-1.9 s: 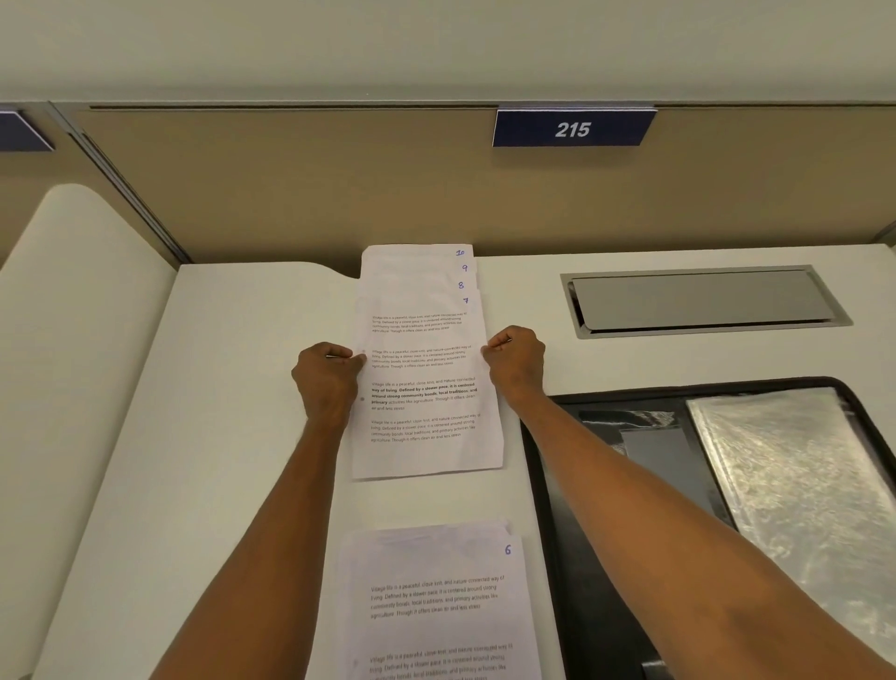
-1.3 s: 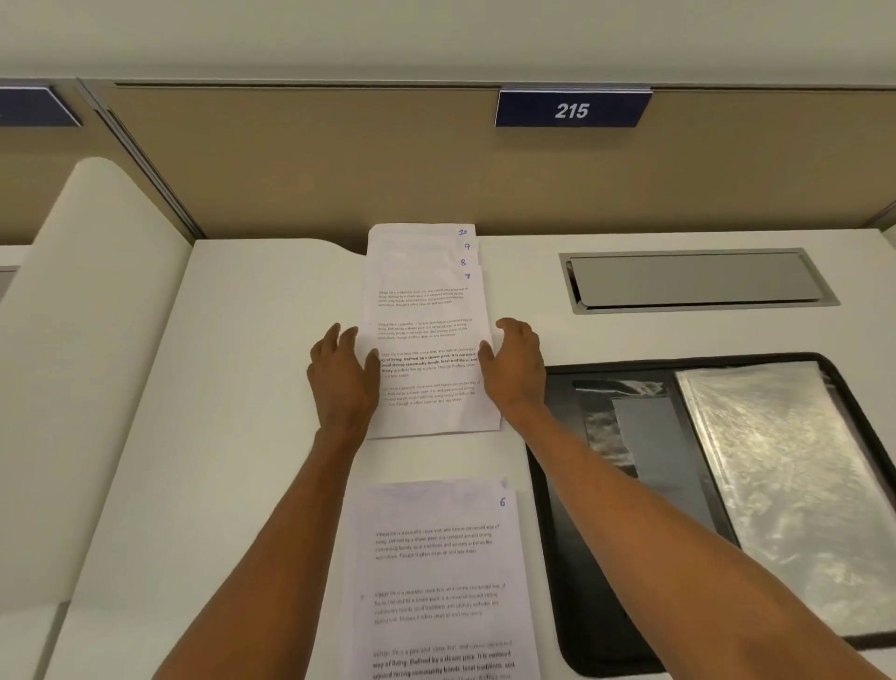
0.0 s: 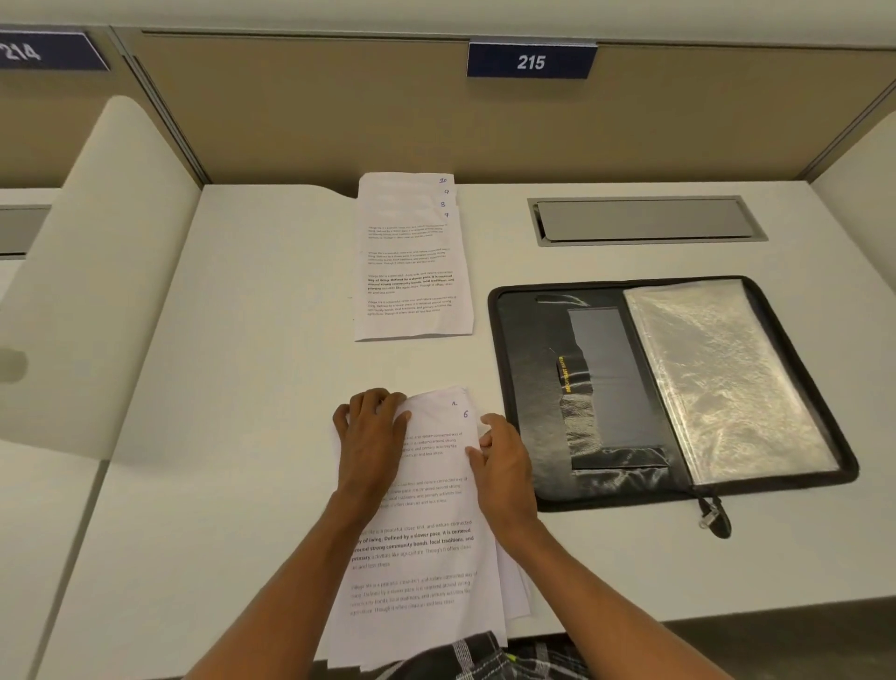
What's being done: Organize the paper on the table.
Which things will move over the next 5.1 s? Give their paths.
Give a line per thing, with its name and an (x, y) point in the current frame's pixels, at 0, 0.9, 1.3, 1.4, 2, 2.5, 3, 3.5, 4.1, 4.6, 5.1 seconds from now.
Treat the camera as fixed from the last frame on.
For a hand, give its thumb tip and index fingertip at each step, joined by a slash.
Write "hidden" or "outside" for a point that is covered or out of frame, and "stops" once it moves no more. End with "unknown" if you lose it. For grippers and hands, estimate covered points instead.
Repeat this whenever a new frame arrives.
printed sheet numbered 6: (420, 519) (440, 406) (420, 355) (419, 342) (414, 291) (413, 288) stops
printed sheet numbered 4: hidden (418, 512) (418, 512) (418, 512) (418, 512) (418, 512) (418, 512) (437, 520) (429, 504) (422, 440) (507, 418)
left hand: (397, 416)/(398, 403) (365, 366)/(374, 368) (351, 336)/(357, 335) (350, 321)/(357, 321) (353, 268)/(357, 272) (353, 270)/(346, 271) (355, 290)/(341, 281) (412, 402)/(401, 379) (352, 405)/(330, 393) (357, 412)/(365, 407) (320, 417)/(325, 414)
right hand: (471, 449)/(480, 422) (510, 349)/(511, 349) (479, 349)/(479, 353) (478, 345)/(477, 347) (468, 287)/(471, 288) (464, 286)/(469, 290) (470, 289)/(482, 294) (449, 401)/(463, 389) (478, 423)/(477, 416) (484, 414)/(491, 404) (560, 403)/(564, 401)

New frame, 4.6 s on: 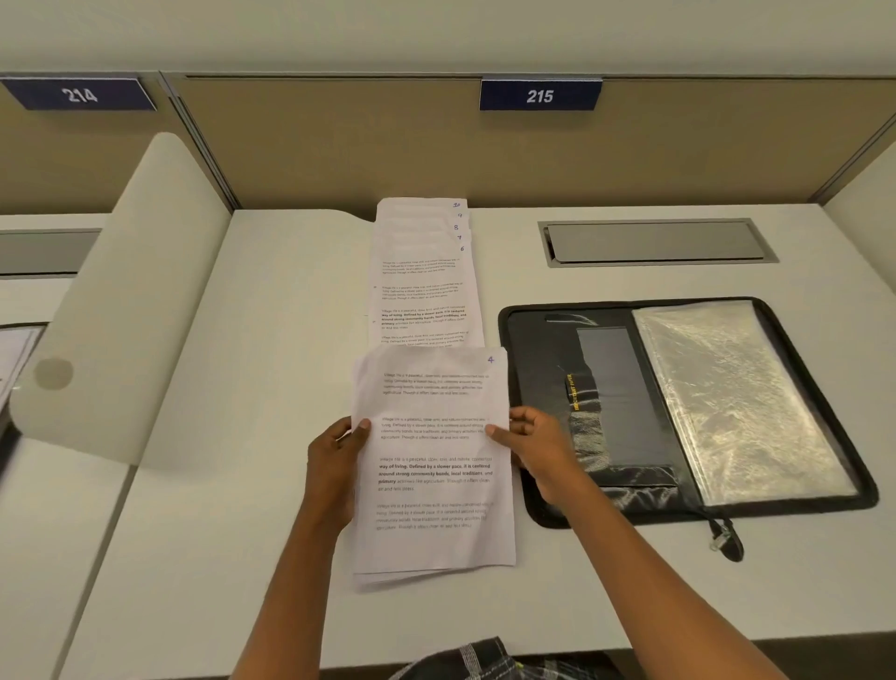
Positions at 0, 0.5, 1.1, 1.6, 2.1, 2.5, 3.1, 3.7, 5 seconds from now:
printed sheet numbered 5: hidden (387, 474) (324, 467) (390, 478) (426, 473) (428, 495) (418, 419) (425, 318) (425, 318)
printed sheet numbered 4: (433, 456) (518, 436) (509, 453) (486, 531) hidden hidden hidden hidden hidden
left hand: (370, 424)/(378, 419) (334, 428)/(339, 426) (265, 424)/(283, 414) (336, 425)/(355, 415) (365, 443)/(364, 436) (364, 460)/(355, 461) (350, 391)/(347, 402) (377, 295)/(368, 294) (371, 436)/(352, 425)
right hand: (492, 428)/(499, 419) (568, 420)/(571, 417) (547, 434)/(548, 432) (468, 406)/(450, 415) (472, 449)/(481, 443) (481, 463)/(491, 473) (481, 397)/(485, 400) (480, 307)/(481, 305) (480, 432)/(490, 427)

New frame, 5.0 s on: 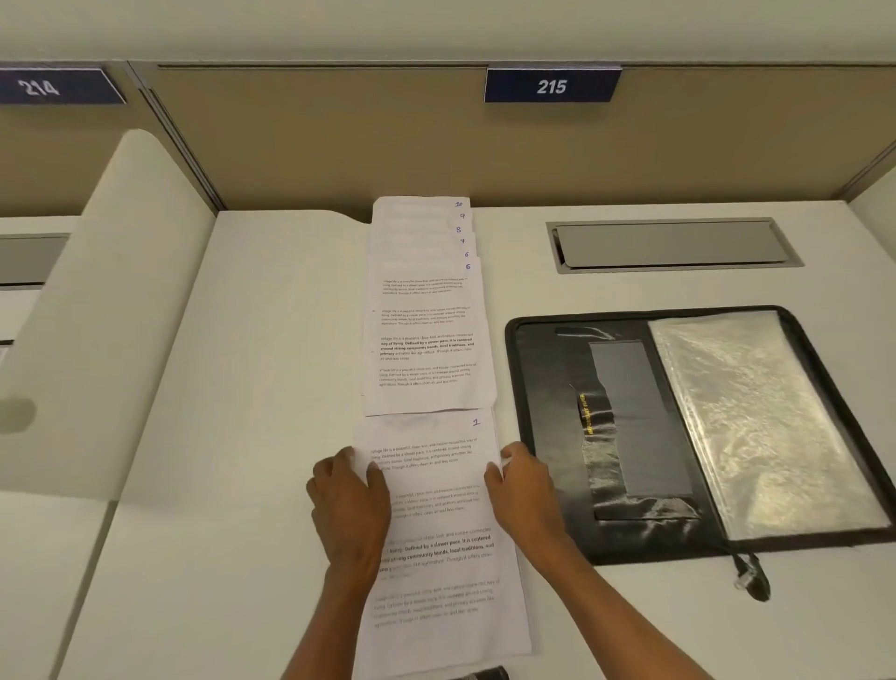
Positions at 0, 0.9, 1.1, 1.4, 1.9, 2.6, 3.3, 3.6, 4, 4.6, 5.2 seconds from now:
printed sheet numbered 4: hidden (518, 532) (527, 539) (525, 541) (556, 505) (433, 411) (366, 376) (395, 380) (426, 353) (425, 347) (426, 383)
printed sheet numbered 1: (437, 536) (443, 555) (443, 555) (442, 554) (434, 556) (428, 570) stops
left hand: (370, 468)/(349, 454) (425, 527)/(405, 487) (422, 528)/(401, 488) (422, 525)/(402, 490) (416, 528)/(397, 493) (371, 420)/(373, 421) (316, 409)/(317, 402) (335, 400)/(337, 392) (378, 367)/(372, 368) (375, 363)/(363, 364) (358, 454)/(356, 443)
right hand: (488, 462)/(498, 455) (515, 499)/(518, 496) (535, 482)/(536, 483) (510, 506)/(521, 501) (614, 445)/(618, 450) (530, 385)/(523, 385) (423, 443)/(423, 392) (482, 356)/(461, 372) (493, 373)/(492, 370) (488, 371)/(489, 372) (492, 460)/(498, 459)

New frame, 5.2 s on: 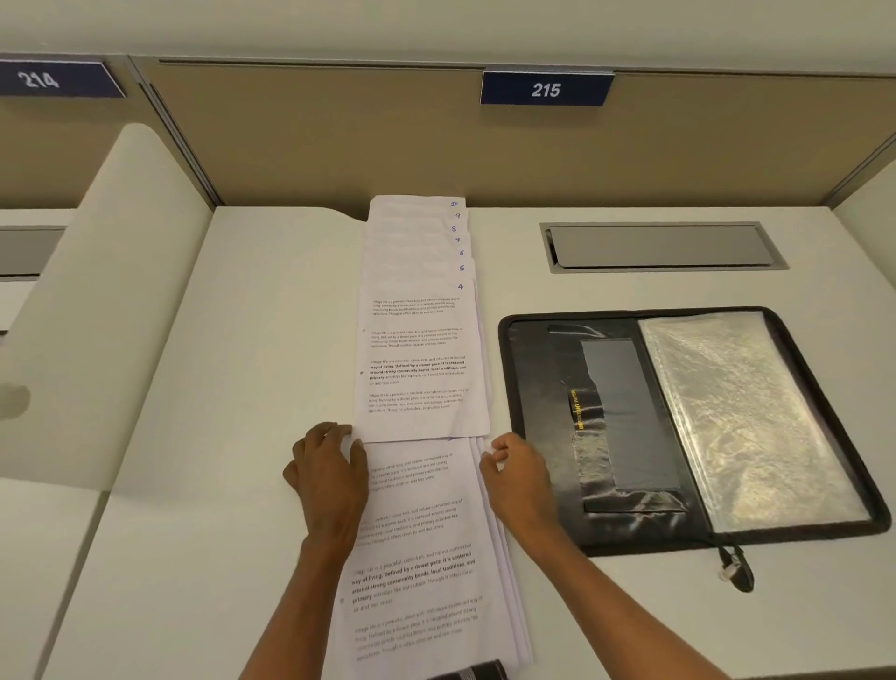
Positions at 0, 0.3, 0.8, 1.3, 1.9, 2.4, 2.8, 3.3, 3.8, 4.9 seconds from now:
printed sheet numbered 1: (424, 561) (418, 566) (415, 595) (426, 495) (411, 487) (311, 429) (306, 425) (354, 448) (389, 457) (337, 459)
printed sheet numbered 3: hidden hidden hidden (516, 487) (510, 487) (450, 433) (433, 393) (443, 387) (419, 314) (419, 314)
printed sheet numbered 2: hidden hidden hidden hidden (493, 483) (390, 393) (384, 384) (428, 417) (459, 442) (431, 412)
left hand: (351, 446)/(350, 436) (353, 463)/(351, 450) (352, 481)/(346, 467) (373, 466)/(378, 467) (346, 463)/(352, 452) (245, 422)/(249, 409) (239, 416)/(245, 403) (290, 429)/(298, 418) (330, 432)/(337, 422) (272, 443)/(281, 435)
right hand: (484, 452)/(490, 452) (472, 492)/(488, 494) (476, 541)/(473, 527) (502, 465)/(500, 453) (489, 464)/(491, 447) (494, 418)/(496, 415) (482, 382)/(485, 380) (481, 371)/(486, 372) (457, 389)/(450, 409) (478, 384)/(486, 386)

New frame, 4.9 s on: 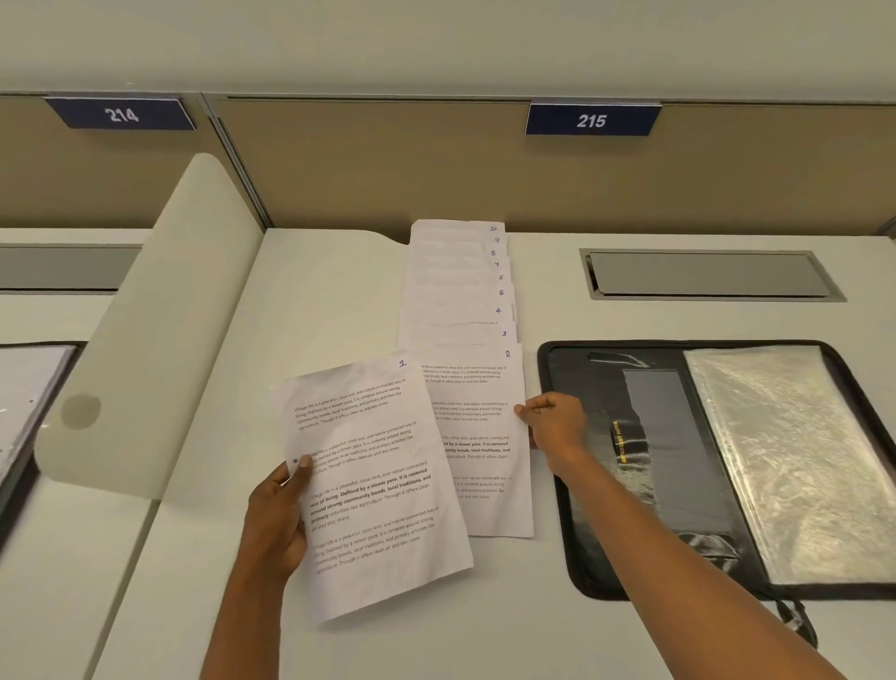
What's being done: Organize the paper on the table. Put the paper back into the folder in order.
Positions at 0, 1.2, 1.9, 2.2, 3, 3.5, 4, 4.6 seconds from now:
printed sheet numbered 1: (375, 481) (458, 498) stops
printed sheet numbered 2: (469, 437) (460, 369) stops
left hand: (315, 461)/(323, 454) (405, 463)/(411, 461) (402, 460)/(382, 441) (401, 464)/(379, 444) (401, 489)/(374, 464) (446, 520)/(426, 483) (578, 550)/(559, 496) (643, 573)/(635, 519)
right hand: (516, 410)/(525, 413) (530, 468)/(528, 473) (530, 460)/(535, 468) (528, 455)/(536, 454) (527, 469)/(541, 459) (565, 504)/(570, 500) (661, 523)/(667, 495) (722, 532)/(732, 500)

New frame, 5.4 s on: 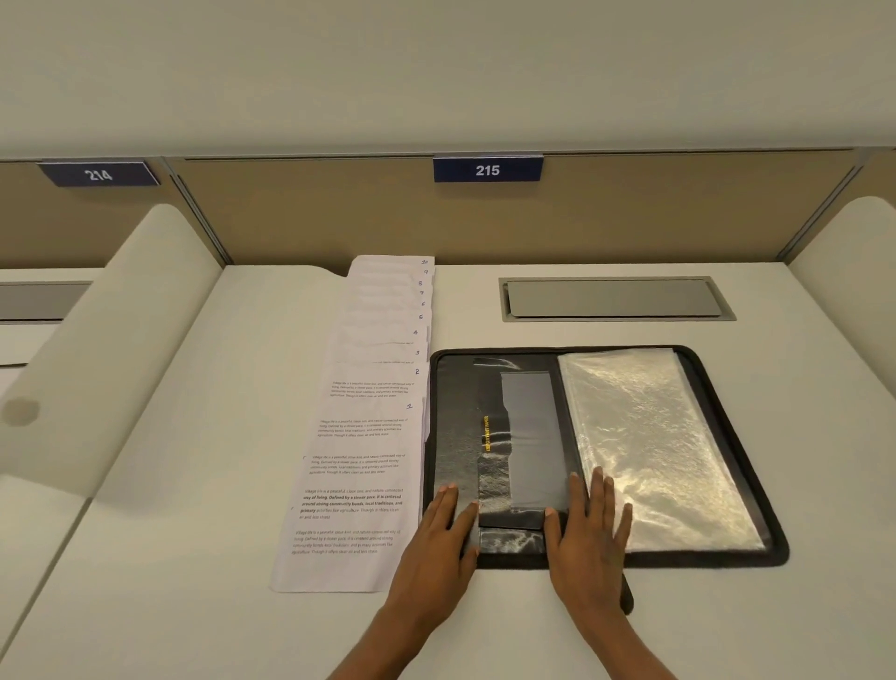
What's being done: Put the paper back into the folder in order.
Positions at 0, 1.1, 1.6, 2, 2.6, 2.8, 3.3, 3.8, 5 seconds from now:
printed sheet numbered 1: (350, 491) (350, 491) (354, 485) (354, 485) (438, 472) (499, 472) (638, 445) (680, 419) (627, 248)
left hand: (476, 537)/(471, 491) (330, 493)/(302, 468) (326, 493)/(301, 470) (306, 479)/(280, 462) (381, 466)/(387, 461) (441, 462)/(444, 459) (543, 418)/(537, 406) (583, 363)/(586, 350) (597, 362)/(595, 360)
right hand: (551, 508)/(572, 481) (399, 469)/(415, 460) (410, 466)/(410, 471) (409, 463)/(411, 458) (507, 450)/(506, 449) (543, 453)/(542, 437) (660, 432)/(654, 415) (701, 407)/(694, 399) (661, 233)/(651, 234)

